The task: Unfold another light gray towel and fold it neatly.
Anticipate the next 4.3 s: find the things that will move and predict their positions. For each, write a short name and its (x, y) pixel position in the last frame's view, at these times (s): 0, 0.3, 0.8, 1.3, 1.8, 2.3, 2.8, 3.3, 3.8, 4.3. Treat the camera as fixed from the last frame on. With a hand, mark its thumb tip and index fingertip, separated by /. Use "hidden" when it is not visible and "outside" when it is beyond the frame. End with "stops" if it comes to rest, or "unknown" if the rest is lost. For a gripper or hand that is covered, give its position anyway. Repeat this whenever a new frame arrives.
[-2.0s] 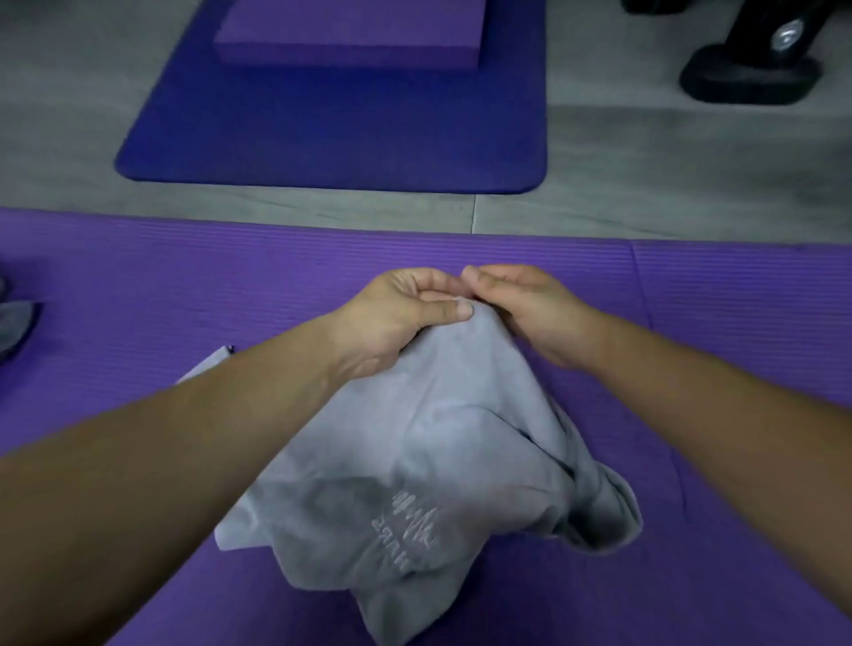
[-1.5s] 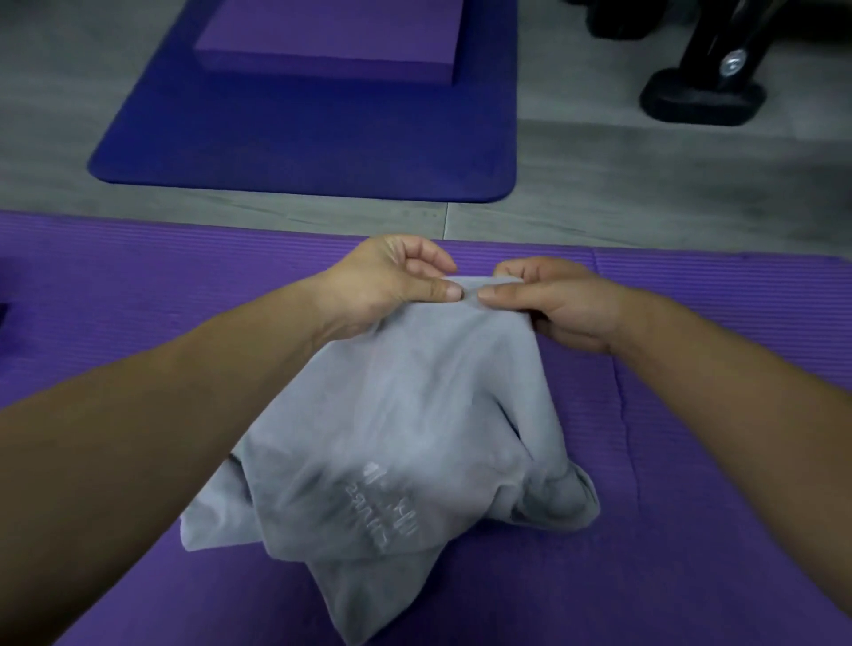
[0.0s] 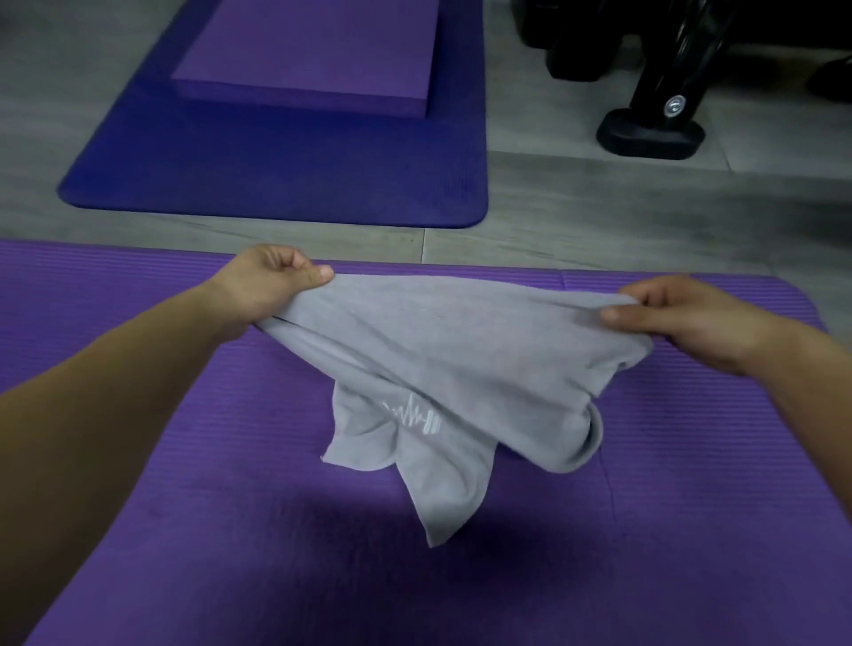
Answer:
light gray towel: (459, 366) (506, 374) (498, 406) (486, 419) (487, 399) (573, 407) (643, 448) (626, 459) (650, 485) (640, 503)
left hand: (337, 270)/(319, 288) (317, 265)/(298, 283) (480, 327)/(466, 329) (521, 339)/(514, 324) (516, 313)/(508, 315) (651, 294)/(650, 306) (710, 287)/(684, 315) (688, 334)/(669, 344) (729, 323)/(711, 320) (749, 399)/(720, 359)
right hand: (590, 317)/(608, 345) (604, 298)/(662, 330) (532, 344)/(536, 341) (543, 327)/(536, 344) (634, 293)/(609, 294) (696, 356)/(658, 387) (850, 457)/(840, 473) (799, 514)/(795, 538) (843, 588)/outside (840, 632)/outside

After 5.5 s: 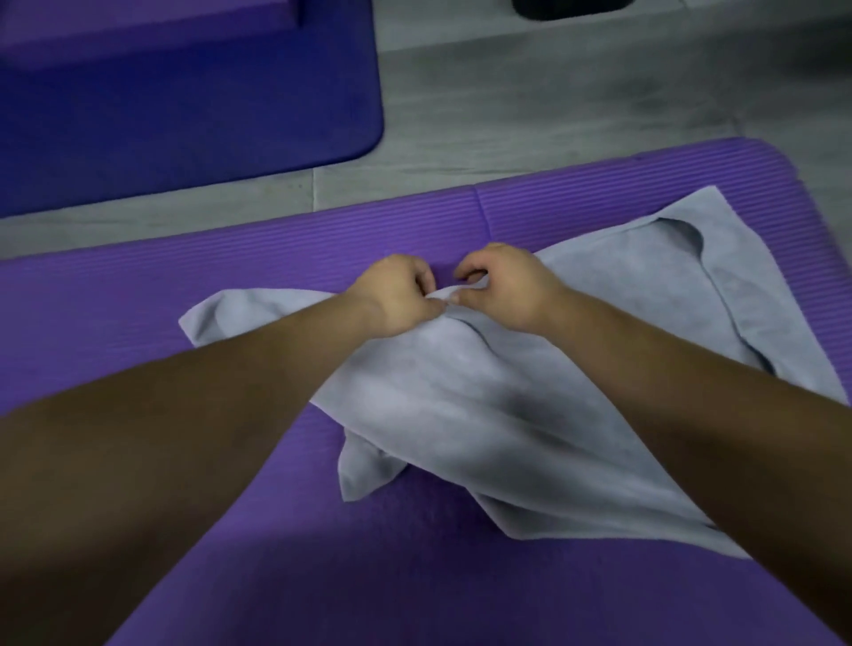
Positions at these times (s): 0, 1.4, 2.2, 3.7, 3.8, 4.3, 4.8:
light gray towel: (532, 406) (392, 422) (298, 413) (163, 405) (167, 423) (157, 447) (187, 478)
left hand: (441, 303)/(429, 299) (221, 321)/(216, 298) (123, 275)/(136, 275) (40, 453)/(97, 442) outside/(20, 461) outside/(17, 526) outside
right hand: (452, 293)/(458, 278) (205, 296)/(227, 294) (108, 263)/(145, 276) (0, 273)/outside (31, 276)/(26, 284) (41, 280)/(33, 288) (36, 309)/(49, 311)

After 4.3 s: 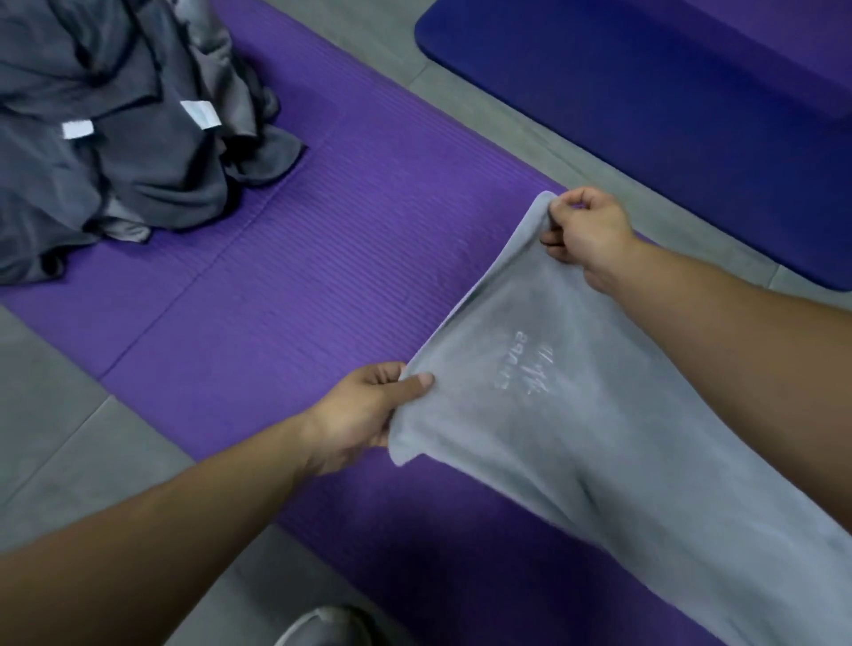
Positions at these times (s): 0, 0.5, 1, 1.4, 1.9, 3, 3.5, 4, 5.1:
light gray towel: (639, 453) (617, 484) (600, 479) (587, 478) (755, 592) outside outside (819, 604) outside
left hand: (435, 378)/(438, 396) (364, 409)/(345, 428) (342, 450)/(326, 447) (335, 436)/(331, 443) (615, 523)/(600, 529) outside outside outside (831, 380)/(824, 389)
right hand: (553, 201)/(553, 207) (516, 214)/(519, 222) (515, 203)/(511, 217) (495, 206)/(507, 205) (650, 245)/(654, 231) outside outside outside outside

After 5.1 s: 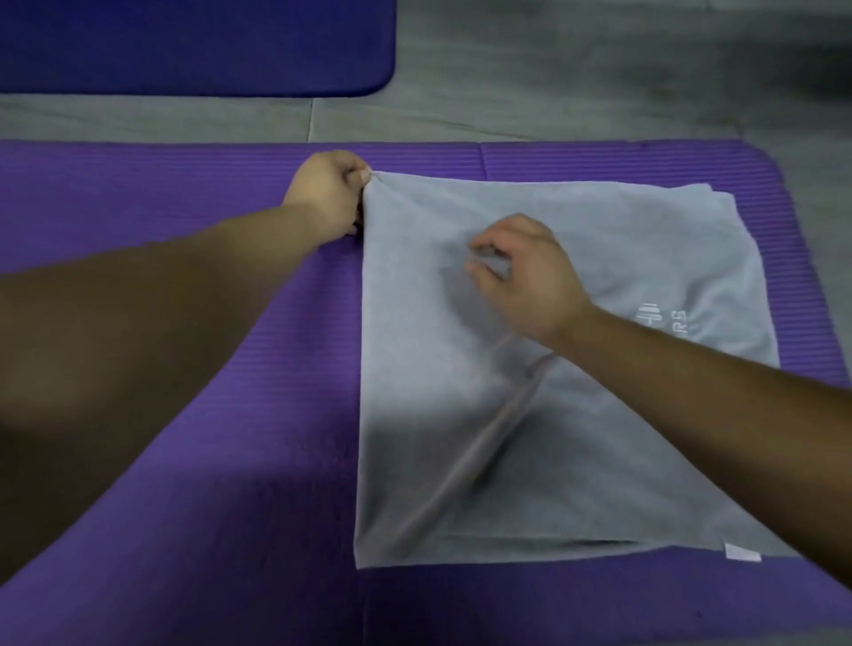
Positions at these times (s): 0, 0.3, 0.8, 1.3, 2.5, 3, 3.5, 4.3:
light gray towel: (546, 380) (540, 374) (517, 387) (505, 387) (544, 351) (549, 363) (554, 371) (526, 395)
left hand: (364, 173)/(372, 185) (356, 188)/(348, 172) (396, 479)/(364, 498) (328, 562)/(322, 559) (449, 528)/(446, 516) (453, 543)/(448, 540) (446, 521)/(424, 457) (365, 408)/(328, 407)
right hand: (474, 265)/(475, 252) (413, 193)/(420, 176) (370, 163)/(389, 175) (350, 176)/(368, 186) (535, 548)/(539, 538) (542, 544)/(544, 542) (547, 553)/(548, 543) (368, 195)/(371, 174)

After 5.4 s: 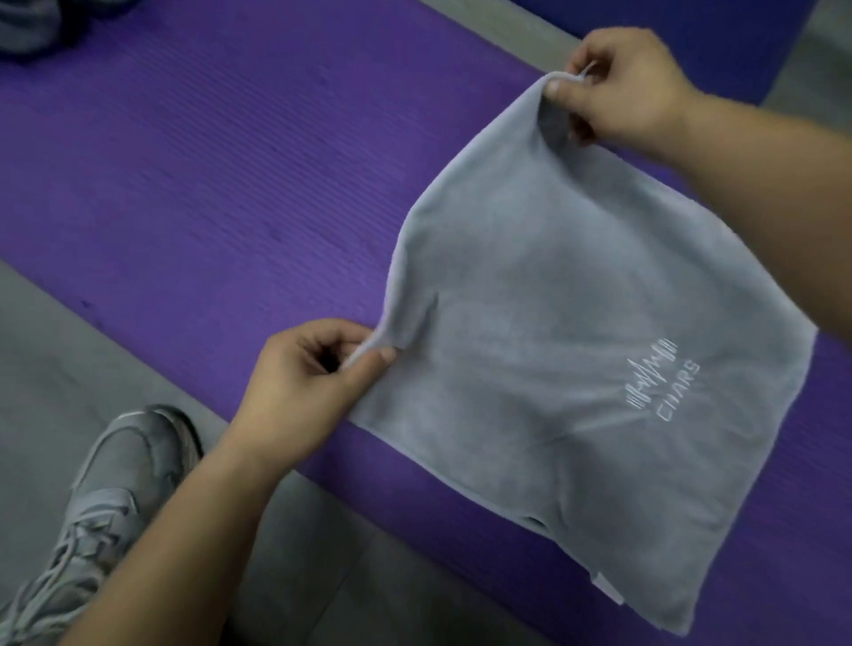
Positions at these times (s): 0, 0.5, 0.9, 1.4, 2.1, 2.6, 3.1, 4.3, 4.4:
light gray towel: (586, 346) (708, 408) (689, 414) (677, 407) (667, 415) (663, 417) (704, 385) (676, 391) (672, 391)
left hand: (397, 349)/(390, 351) (720, 547)/(677, 578) (732, 601)/(698, 604) (670, 474)/(655, 426) (574, 395)/(546, 406) (574, 410)/(545, 427) (691, 476)/(677, 528) (560, 276)/(517, 265) (539, 254)/(506, 265)
right hand: (551, 89)/(563, 95) outside (841, 308)/(838, 292) (774, 311)/(795, 282) (742, 398)/(758, 408) (740, 393)/(739, 404) (729, 284)/(729, 258) outside outside

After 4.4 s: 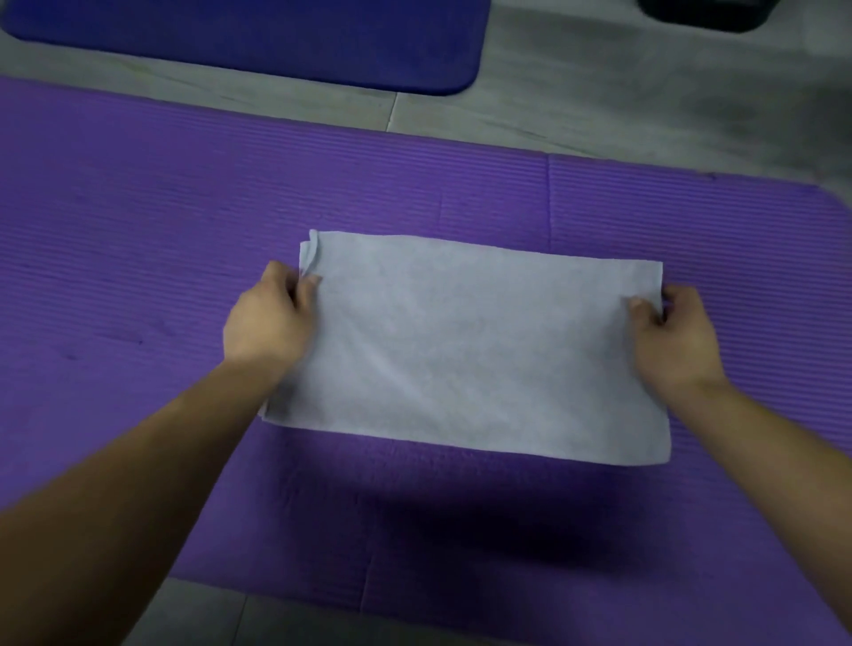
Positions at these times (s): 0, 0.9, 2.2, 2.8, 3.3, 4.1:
light gray towel: (477, 346) (471, 344) (472, 320) (477, 291) stops
left hand: (311, 276)/(291, 297) (435, 408)/(439, 347) (390, 360)/(378, 358) (408, 231)/(398, 236) (409, 220)/(398, 229) (433, 295)/(409, 240)
right hand: (635, 295)/(652, 293) (581, 338)/(605, 300) (540, 373)/(553, 375) (532, 255)/(552, 264) (537, 249)/(550, 257) (546, 270)/(544, 243)

